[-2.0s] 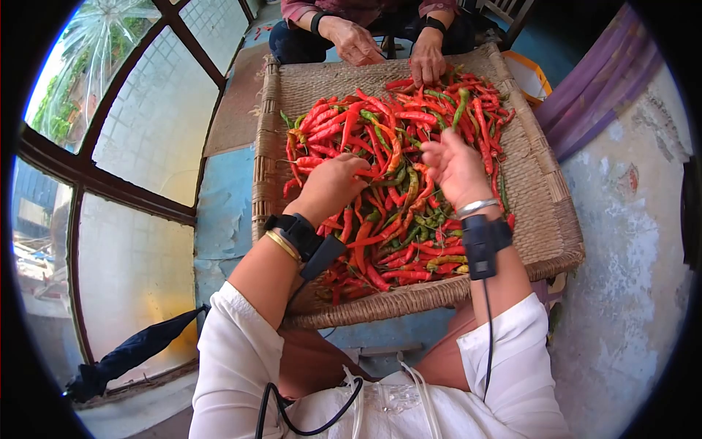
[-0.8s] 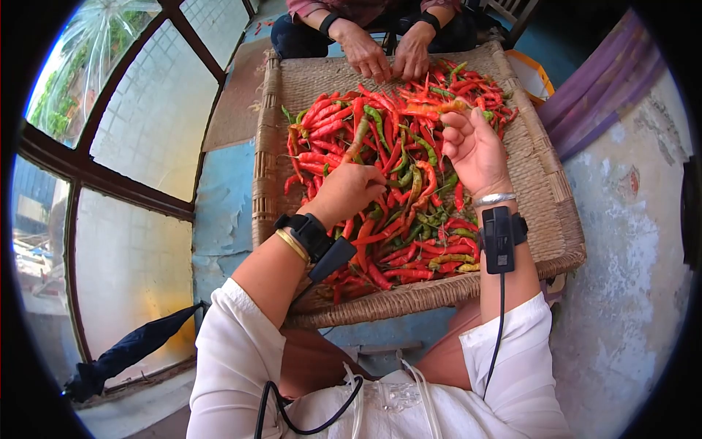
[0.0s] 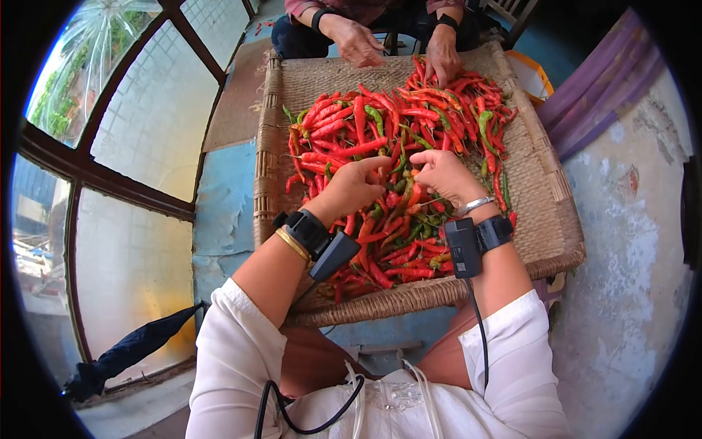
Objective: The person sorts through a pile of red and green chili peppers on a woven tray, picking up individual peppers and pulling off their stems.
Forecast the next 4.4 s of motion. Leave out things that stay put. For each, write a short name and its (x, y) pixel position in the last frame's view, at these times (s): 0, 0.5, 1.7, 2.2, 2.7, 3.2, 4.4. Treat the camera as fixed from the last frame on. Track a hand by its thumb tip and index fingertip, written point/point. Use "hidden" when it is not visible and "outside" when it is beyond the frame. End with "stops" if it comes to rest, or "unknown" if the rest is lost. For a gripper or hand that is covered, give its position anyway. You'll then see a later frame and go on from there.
long yellow-green chili pepper: hidden hidden hidden (403, 182) (408, 169) (423, 152) hidden
left hand: (379, 192)/(385, 165) (390, 214)/(391, 200) (400, 190)/(394, 177) (408, 199)/(405, 201) (411, 199)/(414, 203) (415, 218)/(413, 221) (367, 170)/(366, 165)
right hand: (414, 178)/(412, 165) (403, 195)/(412, 193) (397, 170)/(396, 178) (407, 159)/(404, 169) (426, 141)/(420, 144) (461, 120)/(457, 122) (441, 138)/(437, 146)

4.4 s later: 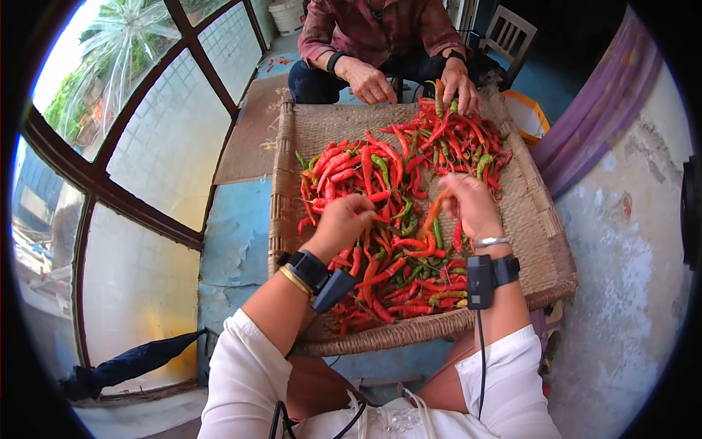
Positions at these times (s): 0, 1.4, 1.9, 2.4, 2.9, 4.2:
red chili pepper: hidden hidden (372, 222) (399, 210) (415, 221) hidden
left hand: (373, 216)/(372, 212) (349, 198)/(349, 187) (357, 231)/(357, 218) (394, 232)/(386, 221) (393, 242)/(392, 237) (381, 239)/(385, 227)
right hand: (440, 187)/(435, 194) (479, 171)/(469, 175) (430, 197)/(421, 195) (402, 219)/(400, 227) (430, 195)/(425, 203) (466, 174)/(458, 182)

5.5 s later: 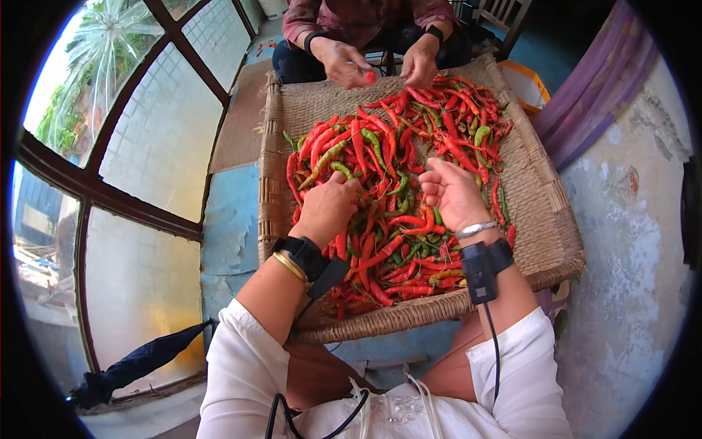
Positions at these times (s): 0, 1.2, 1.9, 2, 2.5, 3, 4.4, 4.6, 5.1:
red chili pepper: hidden hidden (390, 199) (416, 175) hidden hidden hidden hidden hidden
red chili pepper: hidden hidden hidden hidden (371, 194) (394, 211) hidden hidden hidden
left hand: (354, 203)/(354, 192) (382, 198)/(378, 203) (377, 189)/(377, 189) (368, 192)/(364, 185) (366, 210)/(364, 191) (391, 219)/(393, 202) (366, 200)/(361, 194) (387, 213)/(380, 204) (391, 225)/(391, 205)
right hand: (440, 158)/(431, 163) (443, 151)/(438, 151) (388, 213)/(389, 216) (419, 167)/(414, 170) (425, 180)/(413, 181) (399, 193)/(398, 197) (398, 188)/(396, 198) (387, 198)/(384, 203) (395, 195)/(396, 209)

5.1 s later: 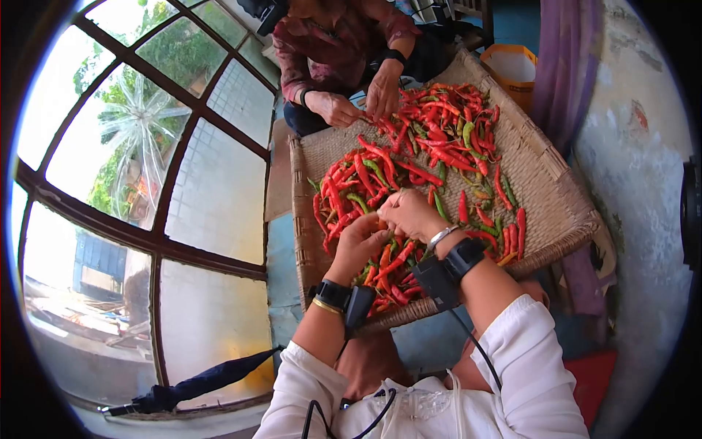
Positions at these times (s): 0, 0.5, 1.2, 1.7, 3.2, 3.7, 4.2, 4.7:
left hand: (386, 233)/(385, 218) (383, 241)/(380, 227) (383, 233)/(381, 226) (354, 208)/(351, 207) (373, 224)/(370, 215) (360, 227)/(357, 217) (374, 221)/(371, 212) (376, 221)/(376, 216)
right hand: (378, 208)/(384, 219) (406, 169)/(401, 174) (396, 195)/(401, 201) (385, 185)/(381, 190) (429, 146)/(422, 150) (393, 182)/(388, 188) (369, 234)/(375, 223) (370, 205)/(378, 206)

